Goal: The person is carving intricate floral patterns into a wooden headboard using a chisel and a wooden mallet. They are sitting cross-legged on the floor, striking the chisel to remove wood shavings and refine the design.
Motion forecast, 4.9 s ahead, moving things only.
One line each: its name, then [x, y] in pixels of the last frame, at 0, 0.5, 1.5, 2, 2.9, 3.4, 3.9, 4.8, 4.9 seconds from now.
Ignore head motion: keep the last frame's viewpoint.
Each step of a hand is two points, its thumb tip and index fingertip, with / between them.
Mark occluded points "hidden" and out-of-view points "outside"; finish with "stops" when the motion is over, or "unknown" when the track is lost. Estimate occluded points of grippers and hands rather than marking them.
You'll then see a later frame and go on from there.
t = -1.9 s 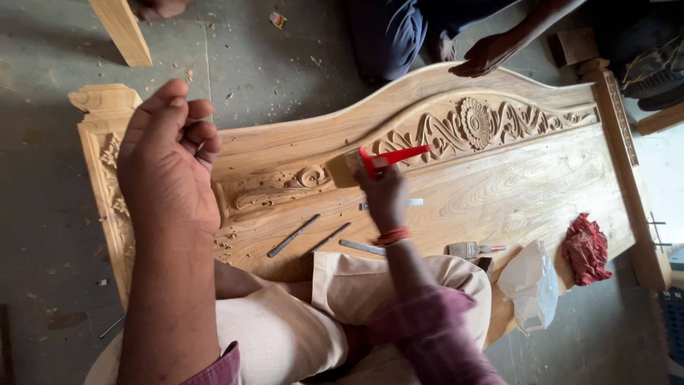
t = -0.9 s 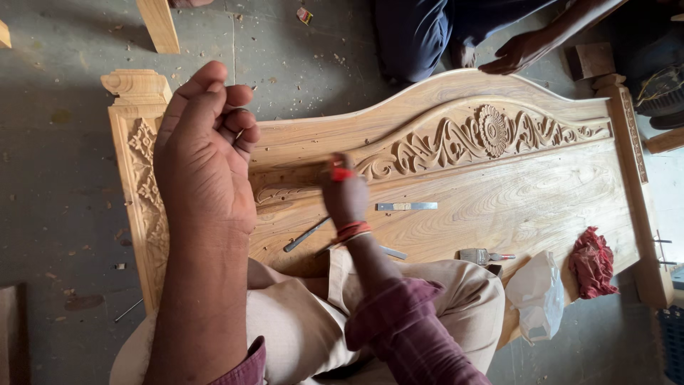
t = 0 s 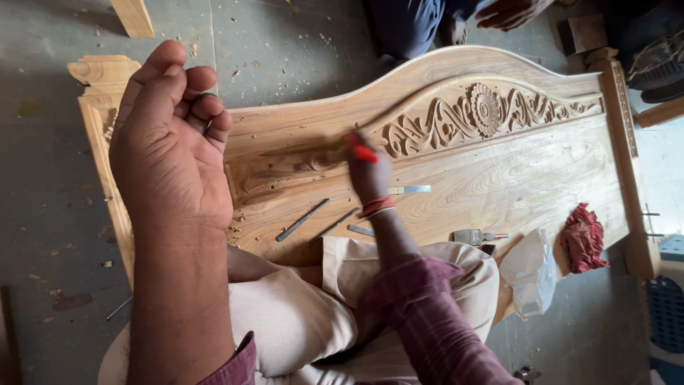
red-handled paintbrush: [360, 150] [313, 180] [372, 144] [441, 135] [436, 194] [454, 203] stops
left hand: [173, 75]/[174, 52] [185, 77]/[190, 57] [194, 78]/[198, 56] [203, 87]/[205, 70] [276, 140]/[268, 128] [313, 228]/[294, 226] [327, 224]/[314, 217] [285, 182]/[268, 179] [258, 179]/[247, 172]
right hand: [348, 146]/[348, 130] [298, 185]/[292, 166] [353, 145]/[351, 128] [429, 133]/[434, 127] [427, 194]/[434, 190] [446, 168]/[454, 157] [455, 169]/[457, 160] [671, 322]/[643, 307] [666, 323]/[640, 308]

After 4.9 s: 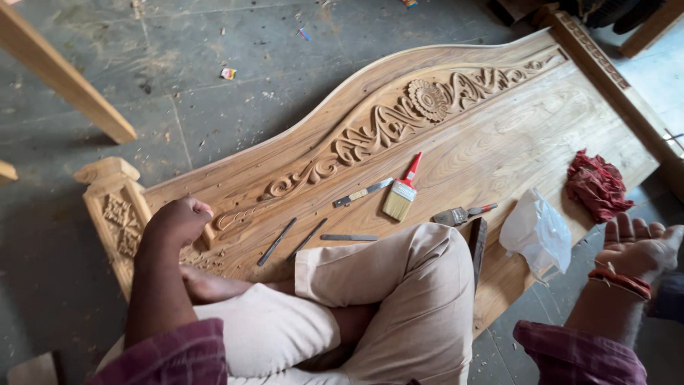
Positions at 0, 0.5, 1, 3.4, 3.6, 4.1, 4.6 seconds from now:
small brown sandpaper piece: hidden hidden hidden [468, 206] [468, 206] [468, 206] [419, 173]
left hand: [211, 214]/[206, 213] [247, 225]/[230, 205] [291, 229]/[285, 214] [290, 222]/[281, 214] [279, 232]/[271, 222] [293, 253]/[286, 241] [333, 221]/[334, 206]
right hand: outside/[653, 226] [582, 222]/[555, 210] [533, 205]/[508, 199] outside/[667, 177] [538, 191]/[535, 184] [450, 224]/[465, 196] [429, 181]/[431, 164]

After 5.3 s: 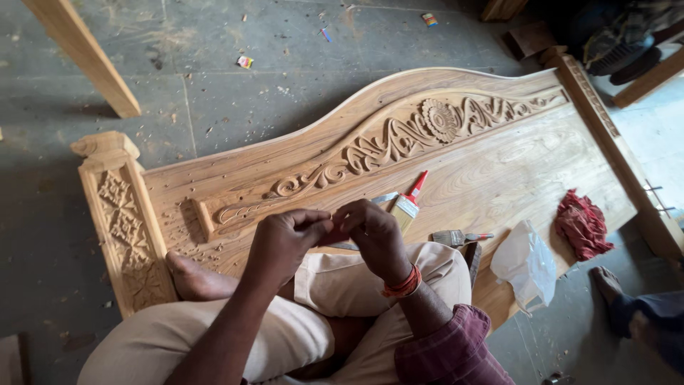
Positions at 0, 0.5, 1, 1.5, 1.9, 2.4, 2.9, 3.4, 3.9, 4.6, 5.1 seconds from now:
small brown sandpaper piece: [333, 229] [295, 181] [283, 189] [278, 187] [282, 184] [261, 183] [240, 204] [251, 191] [282, 164] [273, 189] [273, 188]
left hand: [329, 222]/[329, 214] [172, 145]/[135, 130] [166, 136]/[159, 123] [173, 141]/[169, 131] [172, 139]/[169, 129] [165, 138]/[166, 131] [173, 141]/[171, 133] [170, 142]/[168, 134] [169, 136]/[167, 133] [168, 134]/[170, 136] [154, 132]/[157, 139]
right hand: [354, 214]/[351, 221] [292, 184]/[290, 180] [277, 191]/[279, 186] [278, 192]/[276, 186] [281, 189]/[286, 178] [261, 195]/[263, 182] [235, 209]/[225, 190] [252, 202]/[247, 185] [274, 168]/[280, 163] [277, 192]/[275, 188] [277, 190]/[276, 184]

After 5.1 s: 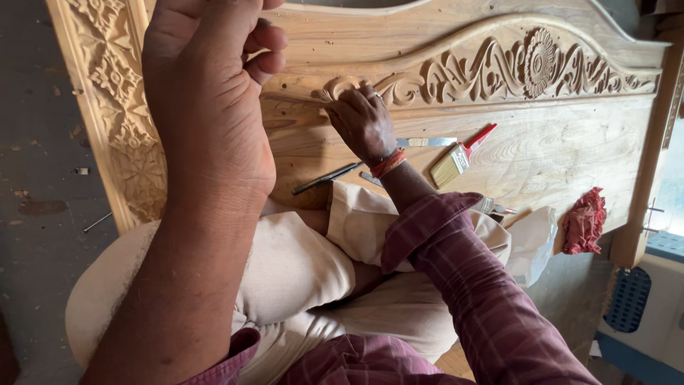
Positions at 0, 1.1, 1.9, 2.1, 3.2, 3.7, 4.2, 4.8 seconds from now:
small brown sandpaper piece: [329, 109] [269, 106] [247, 118] [282, 101] [331, 106] [324, 107] [300, 103] [304, 102]
left hand: outside/[251, 1] outside/[206, 37] outside/[218, 39] [208, 6]/[214, 34] [222, 12]/[236, 51] [234, 18]/[241, 60] [240, 22]/[246, 61] [273, 37]/[277, 75]
right hand: [331, 112]/[334, 105] [285, 113]/[283, 95] [251, 122]/[245, 110] [290, 101]/[286, 96] [328, 110]/[331, 96] [320, 111]/[329, 99] [294, 112]/[303, 89] [312, 111]/[315, 89]

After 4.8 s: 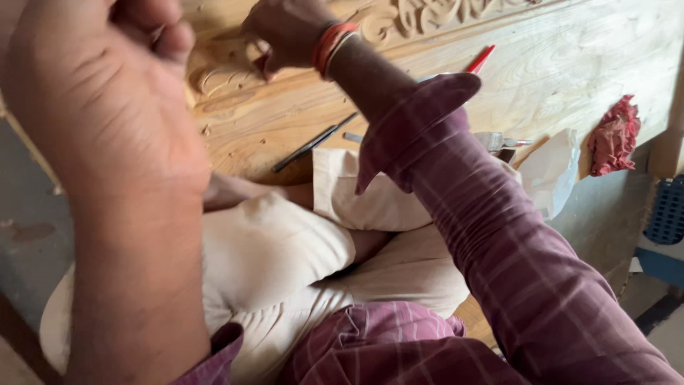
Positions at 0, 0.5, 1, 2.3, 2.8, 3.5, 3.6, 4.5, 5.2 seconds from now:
small brown sandpaper piece: [261, 64] [310, 43] [287, 38] [291, 53] [290, 56] [296, 56] [267, 52] [291, 52] [298, 53]
left hand: outside/[134, 35] outside/[118, 40] [103, 3]/[127, 39] outside/[106, 40] outside/[127, 36] outside/[107, 14] outside/[109, 12] outside/[132, 19] [124, 9]/[127, 33]
right hand: [272, 73]/[269, 45] [319, 46]/[330, 39] [289, 45]/[307, 49] [287, 51]/[302, 54] [288, 57]/[299, 52] [275, 58]/[288, 45] [270, 58]/[282, 47] [285, 59]/[283, 55] [292, 63]/[283, 55]

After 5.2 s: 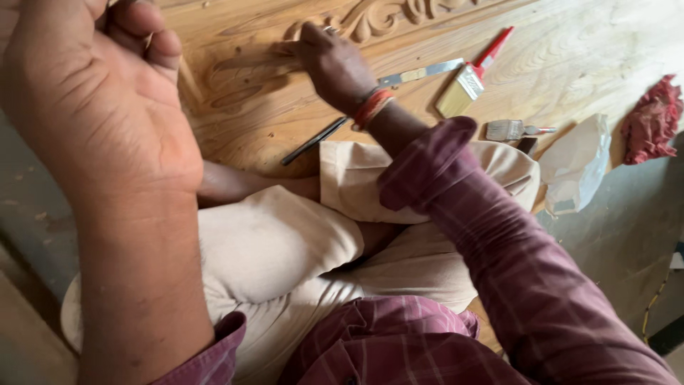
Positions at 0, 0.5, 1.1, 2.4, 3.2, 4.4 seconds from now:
small brown sandpaper piece: [293, 48] [271, 62] [337, 37] [205, 85] [219, 85] [205, 77]
left hand: [99, 12]/[102, 35] outside/[114, 18] outside/[83, 20] [85, 3]/[82, 19] outside/[76, 17] outside/[38, 31]
right hand: [287, 58]/[279, 51] [288, 68]/[264, 52] [321, 48]/[317, 44] [226, 84]/[213, 81] [251, 91]/[233, 68] [221, 85]/[210, 77]

